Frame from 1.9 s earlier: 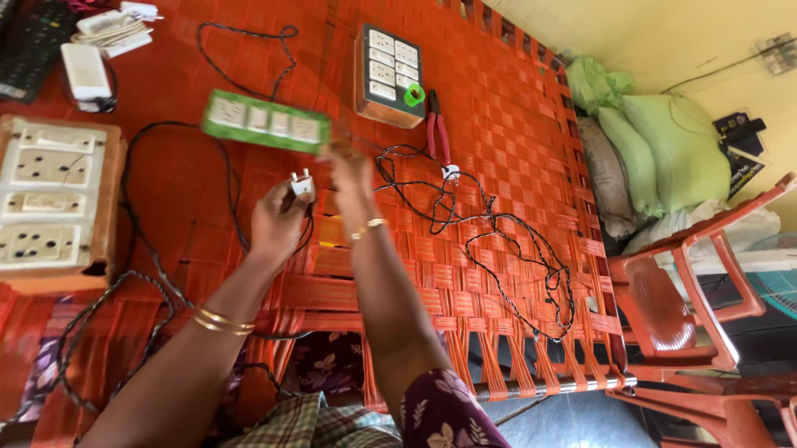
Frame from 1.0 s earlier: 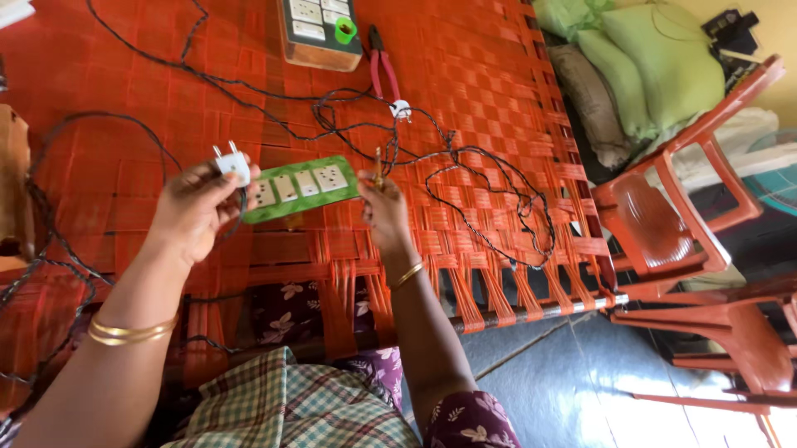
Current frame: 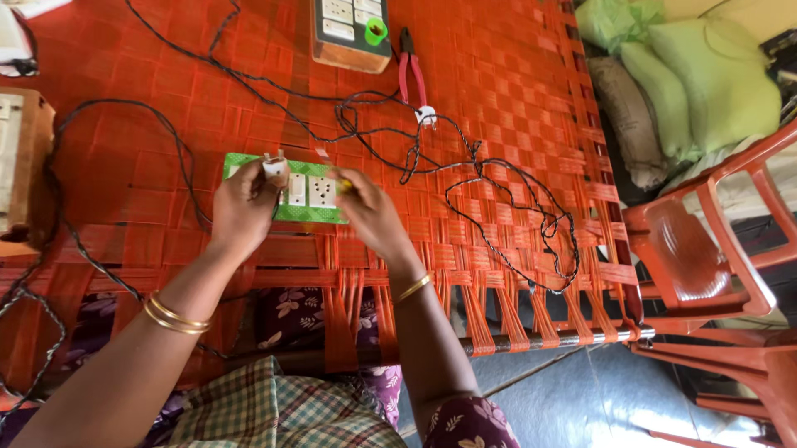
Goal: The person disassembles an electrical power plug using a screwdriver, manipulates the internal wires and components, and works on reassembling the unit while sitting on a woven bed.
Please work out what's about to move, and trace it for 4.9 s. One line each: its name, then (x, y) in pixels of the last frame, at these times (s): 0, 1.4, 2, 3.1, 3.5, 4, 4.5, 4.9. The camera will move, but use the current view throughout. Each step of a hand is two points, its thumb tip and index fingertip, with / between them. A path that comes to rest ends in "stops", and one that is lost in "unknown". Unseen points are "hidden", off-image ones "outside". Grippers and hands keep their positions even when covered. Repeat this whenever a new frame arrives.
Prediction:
yellow-handled screwdriver: (339, 180) (312, 207) (315, 189) (320, 182) (327, 185) (322, 179) stops
white two-pin plug: (275, 169) (283, 157) (283, 154) (288, 159) stops
black twisted power cord: (118, 101) (172, 72) (180, 71) (180, 69) (178, 71) stops
left hand: (280, 179)/(282, 169) (284, 168)/(288, 149) stops
right hand: (337, 193)/(335, 178) (324, 193)/(292, 189) (320, 192)/(315, 182) (319, 193)/(327, 181) (326, 188)/(331, 175) (333, 193)/(325, 173) (326, 193)/(323, 173) (325, 193)/(322, 174)

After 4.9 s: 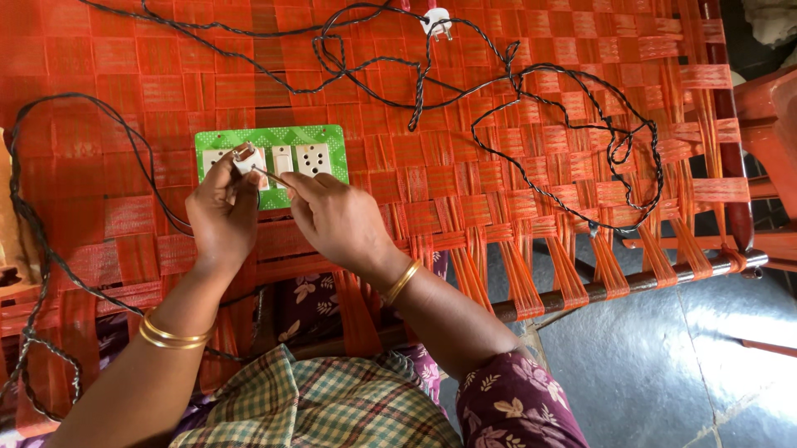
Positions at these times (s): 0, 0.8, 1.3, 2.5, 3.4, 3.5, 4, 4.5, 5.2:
yellow-handled screwdriver: (284, 184) (286, 181) (285, 178) (283, 181) (283, 181) (290, 188) (285, 184) (312, 170) (319, 188)
white two-pin plug: (249, 161) (249, 157) (250, 160) (251, 158) (251, 160) (252, 160) (253, 160) (248, 165) (289, 190)
black twisted power cord: (72, 95) (75, 92) (75, 92) (72, 92) (73, 94) (74, 93) (73, 95) (54, 108) (64, 140)
left hand: (253, 172)/(248, 147) (254, 171)/(249, 147) (255, 172)/(249, 147) (255, 172)/(249, 147) (255, 173)/(251, 149) (256, 173)/(251, 149) (256, 174)/(251, 151) (259, 178)/(258, 156) (288, 209)/(286, 179)

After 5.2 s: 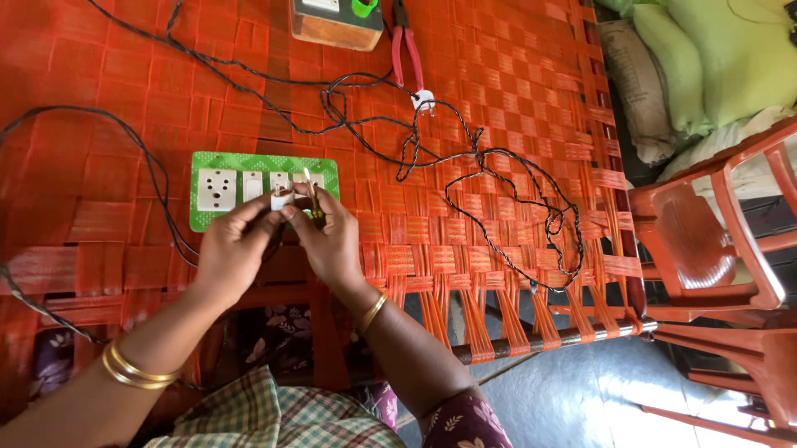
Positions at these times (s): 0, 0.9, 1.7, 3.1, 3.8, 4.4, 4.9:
yellow-handled screwdriver: (314, 202) (304, 205) (311, 210) (312, 216) (294, 230) (297, 234) (300, 235)
white two-pin plug: (283, 200) (281, 201) (286, 203) (274, 199) (251, 190) (257, 191) (262, 193)
black twisted power cord: (72, 107) (70, 125) (51, 131) (42, 129) (62, 119) stops
left hand: (275, 218)/(279, 191) (269, 210)/(278, 200) (277, 212)/(282, 203) (273, 209)/(279, 197) (250, 199)/(247, 189) (257, 201)/(253, 194) (261, 204)/(258, 197)
right hand: (286, 209)/(294, 183) (285, 219)/(293, 184) (289, 220)/(293, 192) (294, 226)/(295, 191) (294, 226)/(275, 214) stops

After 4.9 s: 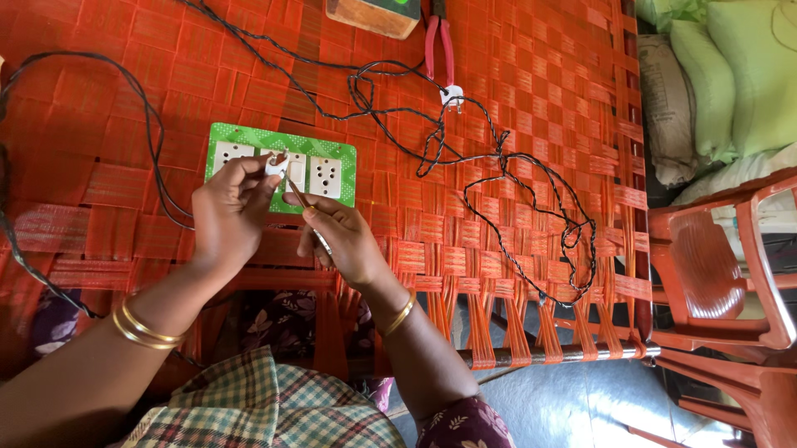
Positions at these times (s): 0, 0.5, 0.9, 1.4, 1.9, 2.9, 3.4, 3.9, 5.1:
yellow-handled screwdriver: (310, 215) (315, 219) (318, 212) (309, 193) (311, 196) (317, 214) (320, 205) (322, 200) (335, 191)
white two-pin plug: (276, 167) (283, 170) (286, 172) (284, 170) (286, 171) (293, 187) (302, 191) (299, 186) (312, 189)
black twisted power cord: (77, 53) (72, 54) (67, 56) (66, 51) (74, 49) (85, 81) (78, 92) (74, 94) (70, 92)
left hand: (274, 178)/(271, 171) (275, 181)/(273, 174) (280, 184)/(277, 175) (279, 183)/(277, 173) (282, 183)/(277, 175) (283, 193)/(288, 191) (286, 198)/(303, 192) (293, 195)/(304, 183) (295, 198)/(305, 183)
right hand: (310, 207)/(287, 196) (316, 207)/(290, 201) (320, 205)/(304, 188) (322, 208)/(309, 187) (318, 208)/(319, 194) (294, 218)/(312, 183) (303, 207)/(317, 177) (303, 206)/(313, 175) (312, 200)/(317, 179)

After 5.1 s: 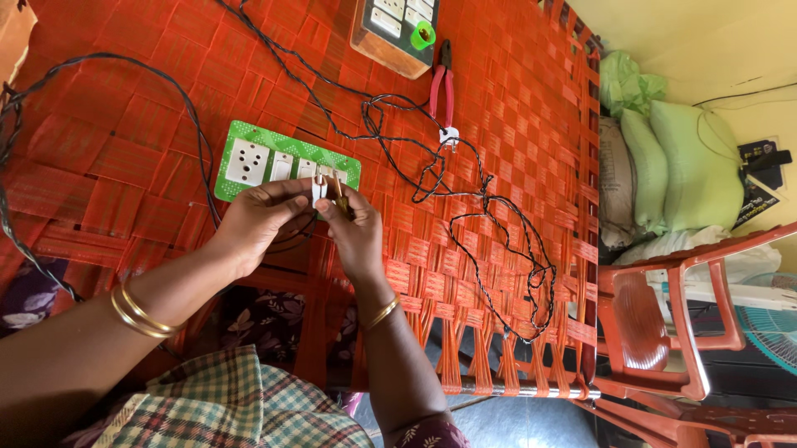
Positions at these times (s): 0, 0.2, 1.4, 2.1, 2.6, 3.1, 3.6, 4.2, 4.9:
black twisted power cord: (110, 55) (107, 53) (102, 51) (108, 49) (117, 56) (131, 60) (135, 57) (133, 56) (123, 63)
left hand: (301, 198)/(311, 186) (301, 198)/(311, 185) (301, 187)/(310, 188) (302, 191)/(310, 188) (297, 191)/(303, 187) (266, 186)/(304, 163) (260, 184)/(308, 151) (275, 171)/(283, 133) (298, 183)/(302, 171)

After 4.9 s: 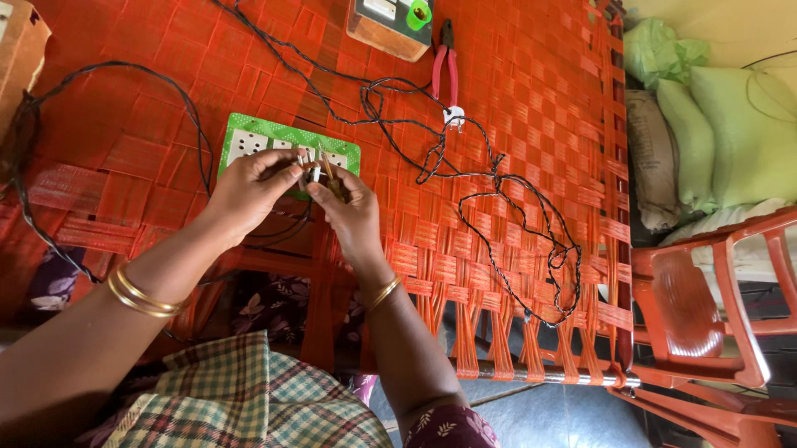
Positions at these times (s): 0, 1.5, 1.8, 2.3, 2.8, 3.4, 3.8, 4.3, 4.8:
yellow-handled screwdriver: (331, 177) (334, 194) (331, 194) (326, 186) (327, 190) (333, 176) (350, 172) (376, 179) (368, 182)
white two-pin plug: (311, 171) (315, 177) (313, 176) (308, 173) (309, 176) (313, 176) (307, 172) (280, 158) (285, 170)
white plug casing half: hidden (320, 181) (318, 179) (314, 175) (315, 179) (321, 178) (334, 172) (359, 182) (351, 190)
left hand: (298, 171)/(302, 161) (183, 151)/(178, 141) (248, 164)/(238, 164) (315, 224)/(301, 218) (305, 193)/(287, 184) (314, 226)/(286, 217) (314, 222)/(293, 222) (295, 210)/(283, 213) (297, 220)/(288, 223)
right hand: (311, 188)/(317, 168) (331, 181)/(328, 181) (329, 180)/(321, 176) (321, 182)/(318, 180) (324, 184)/(318, 178) (324, 186)/(322, 178) (337, 179)/(334, 169) (363, 183)/(365, 176) (353, 189)/(359, 180)

